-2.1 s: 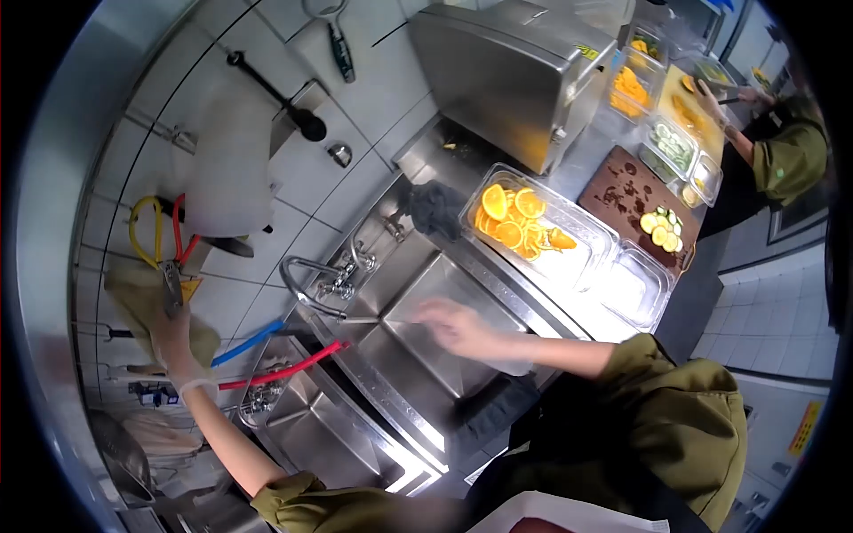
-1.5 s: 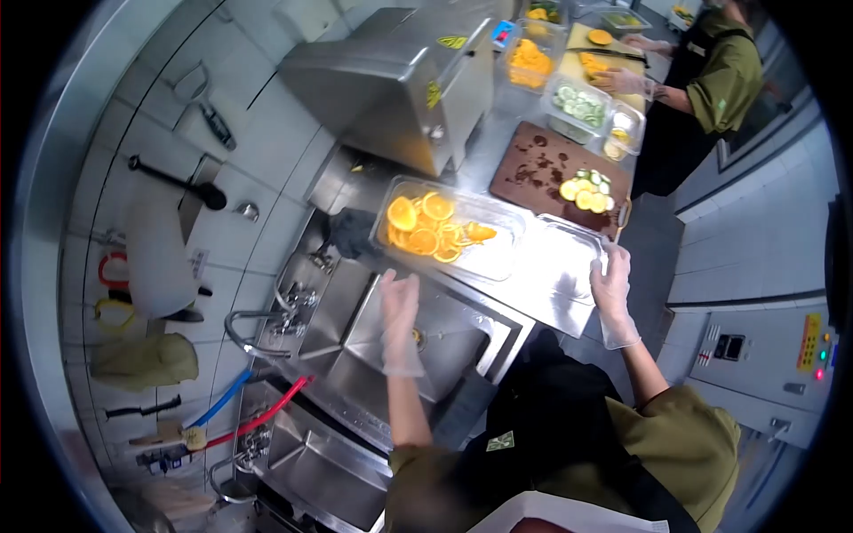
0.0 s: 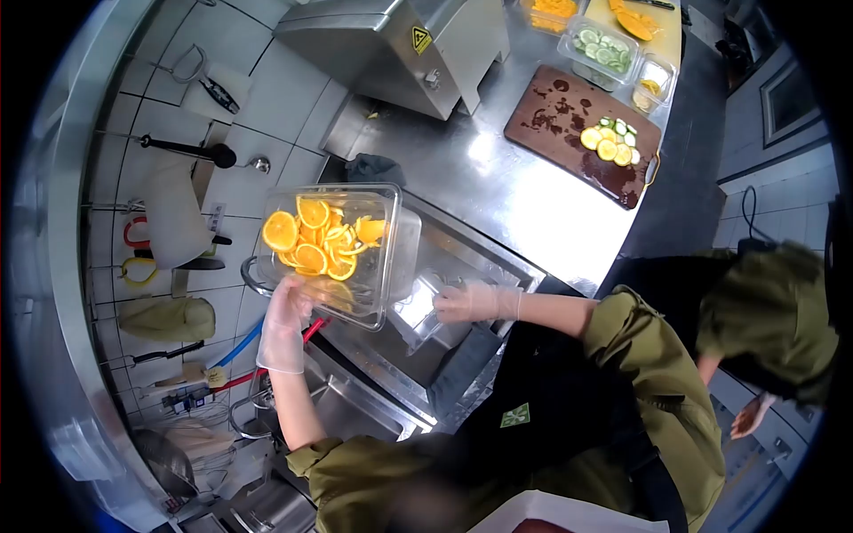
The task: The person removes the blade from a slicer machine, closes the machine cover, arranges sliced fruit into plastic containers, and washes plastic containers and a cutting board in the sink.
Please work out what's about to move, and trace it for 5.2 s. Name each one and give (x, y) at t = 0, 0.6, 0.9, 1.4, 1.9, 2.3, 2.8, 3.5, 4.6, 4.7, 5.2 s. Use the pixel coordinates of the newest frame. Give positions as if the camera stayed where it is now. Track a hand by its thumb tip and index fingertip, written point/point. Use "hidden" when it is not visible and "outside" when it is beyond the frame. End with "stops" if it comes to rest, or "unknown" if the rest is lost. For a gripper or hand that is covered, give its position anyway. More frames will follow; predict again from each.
large clear plastic container: (340, 253) (357, 253) (388, 232) (521, 202) (630, 153) (629, 143) (620, 141) (632, 132) (637, 141) (638, 141) (628, 130)
small square clear plastic container: (424, 306) (442, 301) (511, 242) (511, 230) (509, 212) stops
pile of orange slices: (317, 239) (335, 235) (368, 213) (478, 194) (608, 158) (611, 150) (595, 157) (604, 150) (618, 159) (618, 159) (591, 150)
left hand: (298, 278)/(311, 273) (314, 277)/(333, 270) (341, 255)/(357, 250) (490, 244)/(489, 235) (570, 203)/(559, 187) (571, 185)/(589, 118) (572, 183)/(567, 127) (542, 201)/(538, 180) (594, 144)/(619, 132) (591, 147)/(612, 140) (563, 168)/(569, 142)
right hand: (451, 311)/(451, 311) (469, 289)/(469, 288) (540, 249)/(540, 247) (613, 225)/(627, 188) (724, 175)/(705, 95) (722, 163)/(706, 79) (708, 151)/(692, 77) (722, 151)/(702, 73) (727, 159)/(710, 79) (728, 163)/(708, 84) (722, 143)/(703, 68)

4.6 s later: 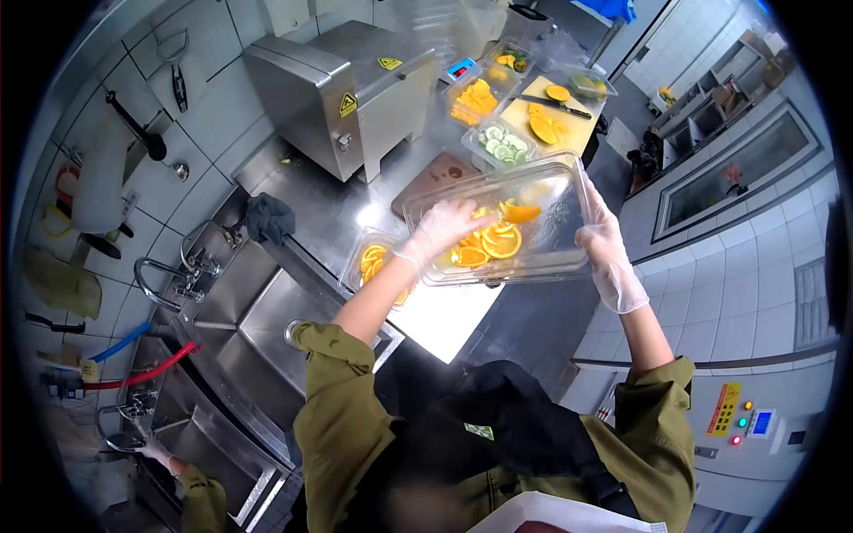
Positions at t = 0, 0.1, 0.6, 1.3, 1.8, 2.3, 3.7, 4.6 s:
large clear plastic container: (501, 223) (502, 223) (495, 213) (493, 220) (490, 219) (474, 220) (462, 204) (440, 225)
pile of orange slices: (482, 237) (483, 238) (459, 227) (451, 241) (446, 239) (409, 252) (380, 268) (383, 273)
left hand: (465, 223)/(489, 216) (462, 226)/(482, 222) (431, 239)/(441, 218) (388, 268)/(394, 251) (461, 250)/(473, 243) (450, 251)/(446, 246) (403, 255)/(407, 245) (391, 283)/(393, 273)
right hand: (580, 238)/(578, 174) (581, 241)/(577, 178) (577, 225)/(575, 165) (572, 231)/(569, 171) (567, 240)/(563, 173) (550, 227)/(539, 167) (544, 207)/(534, 153) (529, 227)/(510, 172)

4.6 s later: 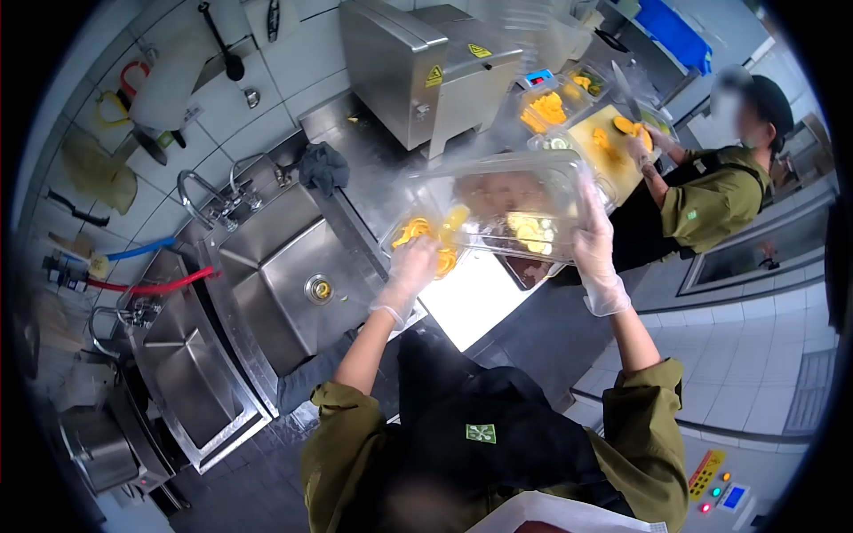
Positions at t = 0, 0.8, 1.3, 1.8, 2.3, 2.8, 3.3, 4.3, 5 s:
large clear plastic container: (500, 207) (384, 262) (286, 275) (282, 265) (259, 260) (227, 292) (279, 266) (258, 259) (230, 255)
left hand: (433, 255)/(437, 247) (259, 189)/(258, 184) (263, 193)/(250, 183) (243, 286)/(235, 286) (210, 281)/(211, 283) (172, 276)/(171, 282) (280, 298)/(287, 301) (204, 281)/(208, 286) (207, 316)/(205, 319)
right hand: (580, 232)/(576, 174) (461, 296)/(469, 234) (317, 305)/(291, 299) (324, 276)/(333, 234) (319, 249)/(317, 223) (291, 278)/(299, 283) (255, 215)/(259, 207) (314, 233)/(311, 231) (276, 222)/(279, 219)

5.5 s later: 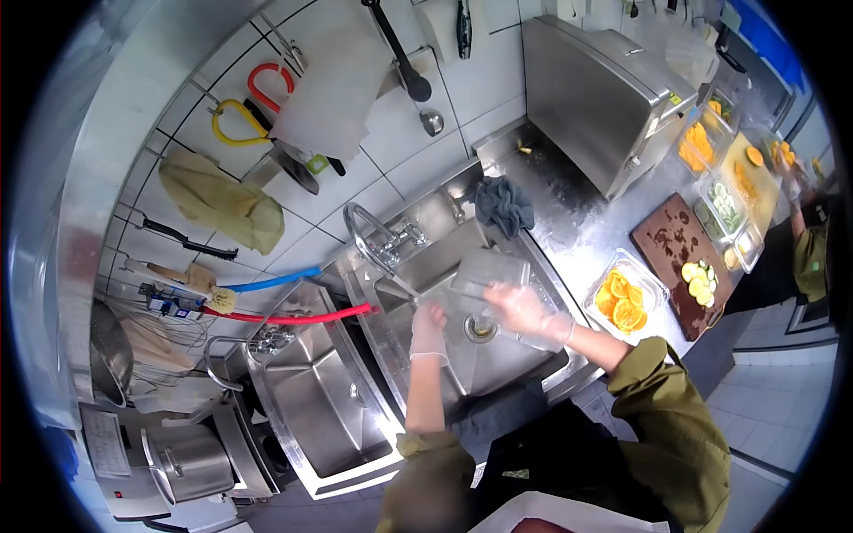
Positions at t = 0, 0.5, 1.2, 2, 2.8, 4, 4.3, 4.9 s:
large clear plastic container: (490, 290) (508, 338) (465, 353) (453, 375) (462, 355) hidden hidden hidden
left hand: (429, 303)/(433, 297) (422, 210)/(427, 207) (430, 355)/(417, 334) (405, 394)/(393, 382) (421, 373)/(428, 354) (345, 481)/(330, 469) (340, 465)/(327, 454) (392, 395)/(390, 373)
right hand: (498, 305)/(491, 297) (528, 357)/(521, 351) (506, 409)/(494, 408) (498, 439)/(480, 442) (532, 382)/(514, 373) unknown

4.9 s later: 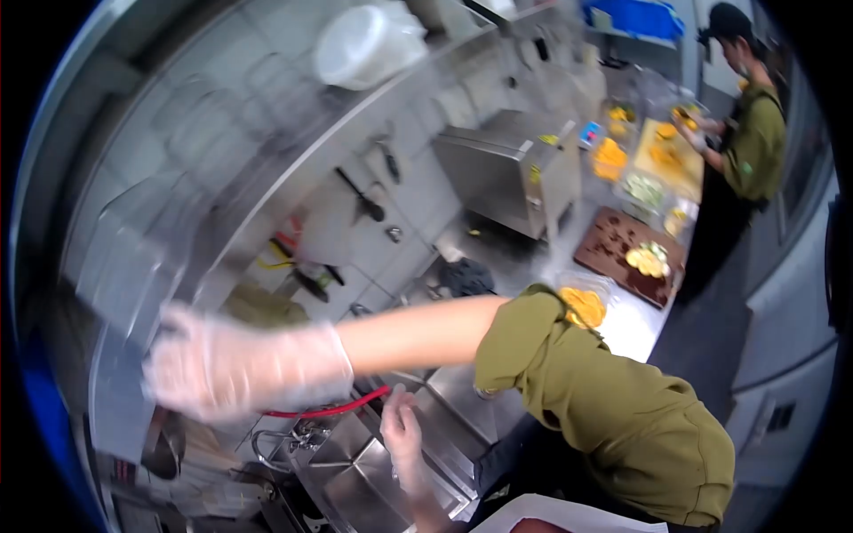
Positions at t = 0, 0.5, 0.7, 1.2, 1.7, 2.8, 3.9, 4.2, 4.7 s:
small square clear plastic container: (584, 304) (584, 304) (579, 305) (542, 288) (503, 255) (503, 255) (503, 255) (502, 251) (523, 262)
pile of orange slices: (582, 306) (582, 306) (578, 308) (542, 291) (503, 255) (503, 255) (503, 255) (503, 252) (524, 264)
clear container of lime slices: (642, 193) (642, 193) (642, 193) (642, 193) (642, 193) (611, 230) (538, 295) (539, 303) (510, 305)
small clear container of lemon slices: (676, 217) (676, 217) (676, 217) (676, 217) (678, 205) (658, 197) (601, 259) stops
left hand: (403, 404)/(398, 390) (506, 361)/(502, 349) (547, 333)/(530, 324) (539, 302)/(528, 295) (571, 248)/(571, 249) (596, 242)/(595, 250) (522, 308)/(519, 314) (522, 318)/(520, 319) (493, 322)/(492, 322)
right hand: (194, 411)/(171, 399) (607, 311)/(620, 310) (596, 314)/(594, 322) (643, 293)/(636, 299) (687, 203)/(686, 210) (674, 204)/(668, 203) (578, 240)/(577, 235) (521, 248)/(527, 258) (544, 256)/(547, 249)

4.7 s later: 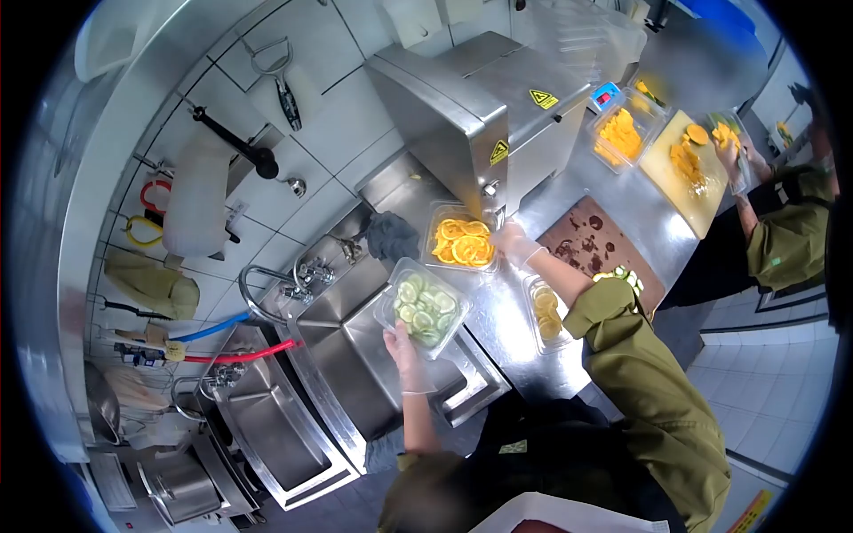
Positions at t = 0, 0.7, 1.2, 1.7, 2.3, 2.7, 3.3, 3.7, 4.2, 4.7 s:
small square clear plastic container: (462, 240) (493, 252) (494, 266) (475, 288) (463, 283) stops
pile of orange slices: (462, 243) (493, 252) (494, 269) (475, 289) (463, 286) stops
clear container of lime slices: (422, 308) (422, 268) (402, 249) (425, 223) (424, 218) (424, 218) (423, 215) (431, 219) stops
small clear container of lemon slices: (545, 310) (545, 310) (545, 310) (545, 310) (559, 323) (534, 283) (511, 251) stops
brown cutting board with citrus ends: (597, 260) (597, 260) (597, 260) (597, 260) (597, 260) (597, 260) (597, 260) (589, 274) (590, 279) (614, 302)
left hand: (399, 321)/(399, 317) (390, 273)/(388, 283) (374, 249)/(373, 260) (396, 226)/(391, 234) (445, 301)/(436, 293) (441, 303)/(433, 292) (402, 235)/(391, 212) (503, 275)/(493, 256) (585, 273)/(578, 259) (598, 273)/(577, 273)
right hand: (491, 241)/(499, 230) (533, 251)/(537, 238) (534, 255)/(529, 244) (509, 295)/(507, 287) (571, 318)/(585, 299) (550, 287)/(554, 288) (611, 337)/(613, 324) (645, 329)/(642, 335) (640, 327)/(639, 324) (667, 335)/(666, 330)

